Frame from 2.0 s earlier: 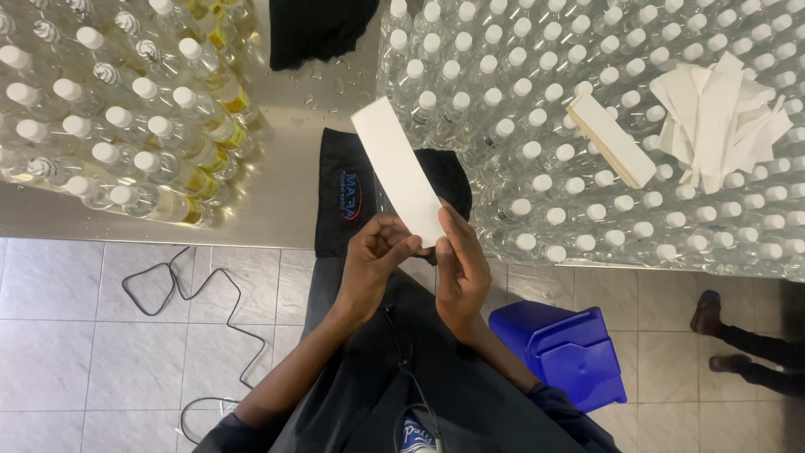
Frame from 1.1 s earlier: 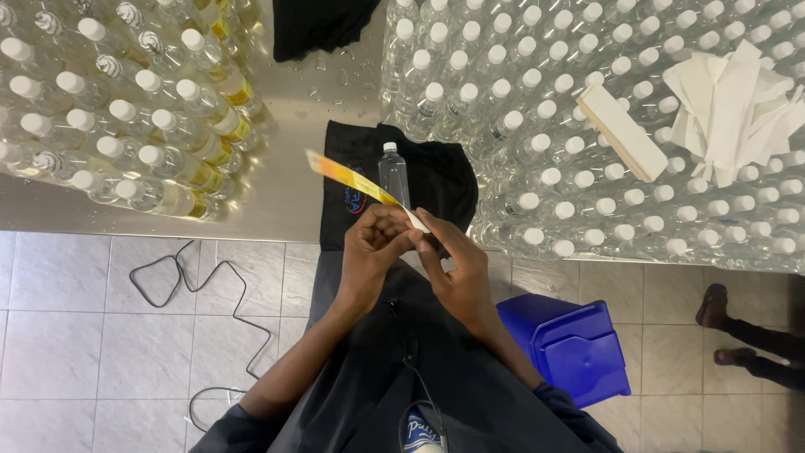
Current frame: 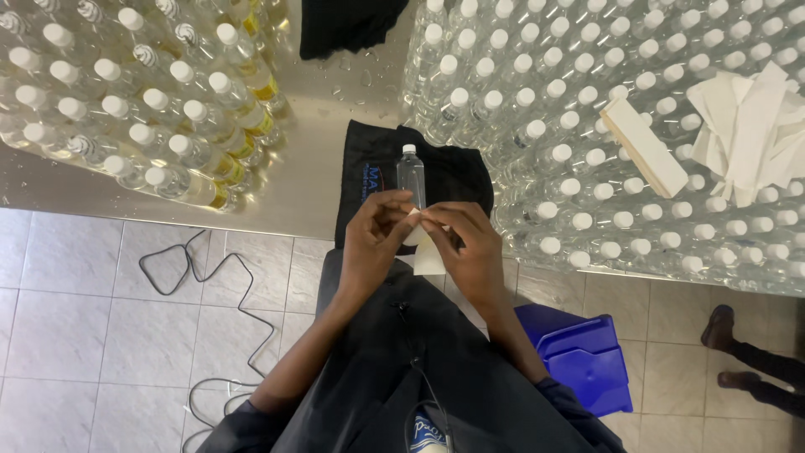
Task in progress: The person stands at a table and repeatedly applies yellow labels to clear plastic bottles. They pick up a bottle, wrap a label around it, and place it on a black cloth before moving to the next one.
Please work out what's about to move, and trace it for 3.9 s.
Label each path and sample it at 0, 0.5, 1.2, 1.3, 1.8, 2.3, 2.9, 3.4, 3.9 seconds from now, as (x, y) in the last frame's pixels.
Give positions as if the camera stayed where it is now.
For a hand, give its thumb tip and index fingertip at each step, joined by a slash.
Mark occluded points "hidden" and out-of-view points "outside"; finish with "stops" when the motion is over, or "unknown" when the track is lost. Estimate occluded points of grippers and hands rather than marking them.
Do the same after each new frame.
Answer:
yellow bottle label: (423, 247) (419, 236) (402, 244) (401, 224) (367, 217) (358, 216) (400, 220) (413, 216) (413, 219)
white backing strip: (428, 257) (432, 241) (420, 234) (433, 218) (561, 242) (359, 261) (454, 275) (451, 257) (451, 260)
left hand: (416, 219)/(409, 193) (410, 222)/(403, 205) (412, 220)/(406, 213) (393, 216)/(390, 206) (334, 198)/(349, 184) (326, 233)/(341, 192) (354, 216)/(354, 219) (378, 221)/(373, 230) (375, 222)/(369, 229)
right hand: (423, 222)/(423, 211) (424, 239)/(417, 210) (430, 208)/(421, 202) (453, 194)/(440, 189) (631, 242)/(644, 235) (366, 223)/(384, 215) (441, 225)/(442, 223) (449, 209)/(454, 206) (447, 210)/(453, 210)

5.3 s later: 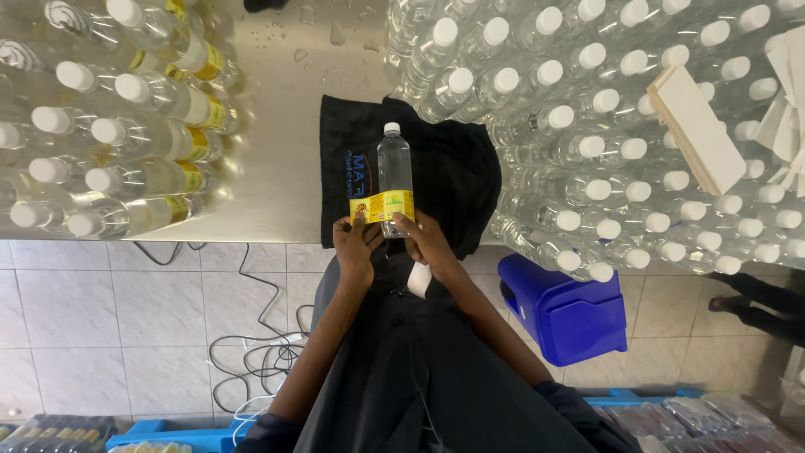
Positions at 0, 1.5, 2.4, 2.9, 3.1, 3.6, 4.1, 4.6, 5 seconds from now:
yellow bottle label: (382, 206) (340, 255) hidden hidden hidden hidden hidden hidden hidden
white backing strip: (420, 279) (381, 295) (414, 291) outside outside outside outside outside hidden
clear plastic bottle with white cap: (395, 180) (280, 261) hidden hidden hidden hidden hidden hidden (171, 217)
yellow bottle label: hidden hidden hidden hidden hidden (674, 109) (628, 141) (332, 228) (304, 243)
white backing strip: hidden hidden hidden hidden hidden (674, 109) (628, 141) (332, 228) (304, 243)
clear plastic bottle with white cap: hidden hidden hidden (449, 98) (449, 98) (449, 98) (449, 98) (446, 99) (431, 172)
left hand: (356, 214)/(353, 218) (361, 290)/(334, 223) (232, 200)/(184, 226) (312, 210)/(287, 213) (387, 198)/(365, 194) (406, 213)/(378, 179) (422, 219)/(404, 187) (325, 227)/(319, 210) (298, 246)/(288, 225)
right hand: (395, 214)/(392, 218) (345, 291)/(358, 206) (428, 233)/(426, 217) outside outside (679, 145)/(703, 112) (621, 190)/(653, 164) (443, 84)/(464, 62) (428, 121)/(448, 114)

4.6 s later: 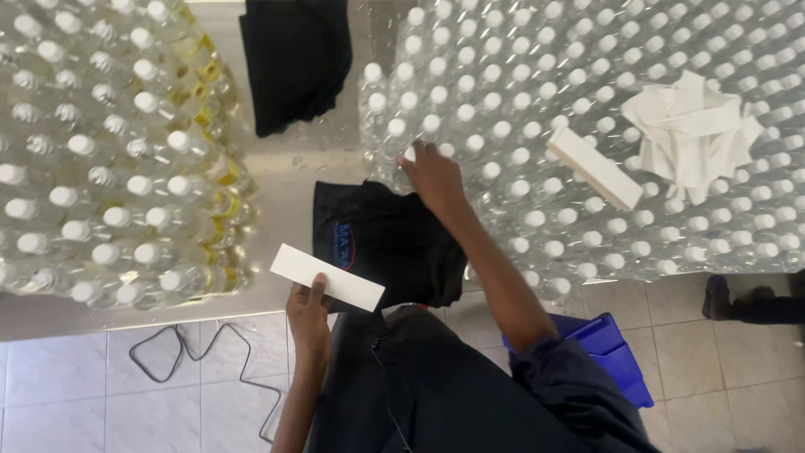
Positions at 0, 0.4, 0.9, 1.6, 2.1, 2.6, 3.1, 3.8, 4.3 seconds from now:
yellow bottle label: (327, 277) (304, 296) (336, 276) (381, 271) (382, 274) (352, 243) (357, 285) (355, 287) (331, 272)
white backing strip: (327, 277) (304, 296) (336, 276) (381, 271) (379, 267) (377, 247) (348, 309) (350, 278) (382, 248)
clear plastic bottle with white cap: (406, 170) (405, 223) (375, 252) (376, 243) stops
left hand: (320, 274)/(315, 265) (299, 296)/(289, 284) (324, 277)/(330, 276) (354, 255)/(360, 254) (374, 266)/(376, 261) (311, 248)/(313, 247) (356, 255)/(360, 248) (347, 257)/(357, 255) (268, 245)/(276, 249)
right hand: (402, 159)/(415, 143) (394, 184)/(410, 179) (363, 210)/(367, 203) (384, 245)/(383, 223) (383, 259)/(379, 255) (453, 256)/(453, 250) (374, 253)/(371, 251) (365, 259)/(356, 256) (423, 243)/(418, 238)

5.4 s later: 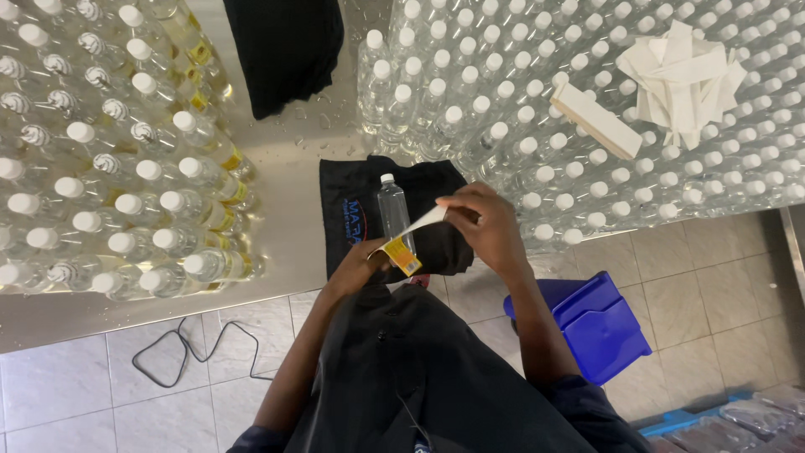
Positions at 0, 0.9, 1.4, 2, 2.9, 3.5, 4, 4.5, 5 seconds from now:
yellow bottle label: (400, 253) (426, 222) (396, 228) (398, 243) (395, 247) (385, 246) (369, 247) (345, 245) hidden
white backing strip: (425, 220) (380, 207) (331, 236) (344, 270) (351, 265) (351, 255) (324, 258) (365, 267) (258, 293)
clear plastic bottle with white cap: (394, 214) (394, 214) (394, 214) (394, 214) (394, 214) (398, 212) (379, 213) (353, 217) (266, 234)
left hand: (386, 258)/(397, 264) (420, 228)/(407, 237) (362, 228)/(356, 244) (368, 252)/(364, 258) (369, 256)/(365, 258) (365, 257)/(364, 259) (342, 254)/(340, 252) (349, 281)/(342, 245) (266, 301)/(276, 286)
right hand: (446, 213)/(441, 200) (431, 216)/(427, 182) (432, 228)/(429, 230) (429, 231)/(433, 233) (423, 234)/(427, 235) (397, 244)/(415, 230) (384, 244)/(384, 221) (361, 241)/(336, 228) (277, 254)/(280, 204)

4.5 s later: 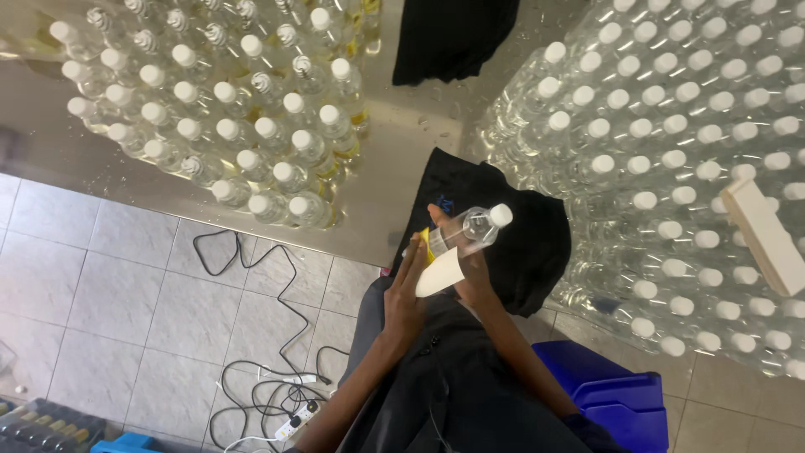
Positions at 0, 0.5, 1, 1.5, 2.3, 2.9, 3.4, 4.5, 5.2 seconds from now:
white backing strip: (439, 273) (328, 246) (409, 243) (774, 236) outside hidden hidden hidden hidden
clear plastic bottle with white cap: (463, 233) (370, 202) hidden hidden hidden hidden hidden (340, 182) (340, 182)
yellow bottle label: hidden hidden hidden hidden (741, 215) (514, 240) (419, 235) (493, 263) (492, 251)
white backing strip: hidden hidden hidden hidden (741, 215) (514, 240) (419, 235) (493, 263) (492, 251)
clear plastic bottle with white cap: hidden hidden hidden (582, 177) (582, 177) (582, 177) (562, 198) (520, 251) (520, 251)
left hand: (417, 279)/(427, 242) (333, 257)/(345, 246) (414, 253)/(426, 264) (601, 279)/(598, 260) (545, 259)/(552, 257) (517, 240)/(521, 251) (418, 240)/(420, 228) (465, 228)/(469, 225) (468, 238)/(476, 236)
right hand: (450, 250)/(428, 223) (359, 218)/(381, 173) (440, 225)/(405, 208) (804, 275)/outside (738, 241)/(770, 219) (521, 270)/(539, 235) (575, 181)/(587, 180) (487, 236)/(494, 204) (474, 256)/(480, 232)

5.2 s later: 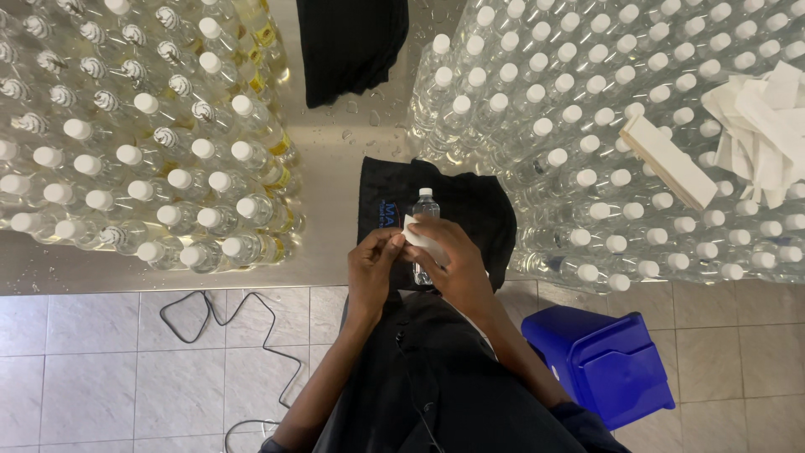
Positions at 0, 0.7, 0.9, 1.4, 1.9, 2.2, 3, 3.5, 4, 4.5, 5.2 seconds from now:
yellow bottle label: (425, 242) (435, 253) (425, 253) (422, 238) (442, 253) (431, 227) (449, 228) (453, 275) (446, 254) (421, 251) (449, 302)
white backing strip: (425, 242) (435, 253) (425, 253) (422, 238) (442, 246) (426, 226) (455, 238) (478, 233) (474, 251) (455, 239) hidden
left hand: (400, 235)/(409, 232) (394, 229)/(401, 227) (408, 228)/(408, 224) (428, 235)/(421, 218) (442, 243)/(445, 234) (393, 224)/(408, 219) (471, 250)/(473, 230) (456, 242)/(462, 236) (434, 238)/(440, 230) (403, 232)/(414, 218) (410, 231)/(436, 233)
right hand: (409, 251)/(408, 227) (434, 245)/(438, 218) (439, 238)/(437, 221) (446, 238)/(441, 238) (445, 250)/(440, 245) (462, 242)/(457, 238) (478, 243)/(472, 236) (468, 240)/(462, 226) (484, 222)/(477, 218) (441, 272)/(450, 231) (445, 304)/(430, 316)

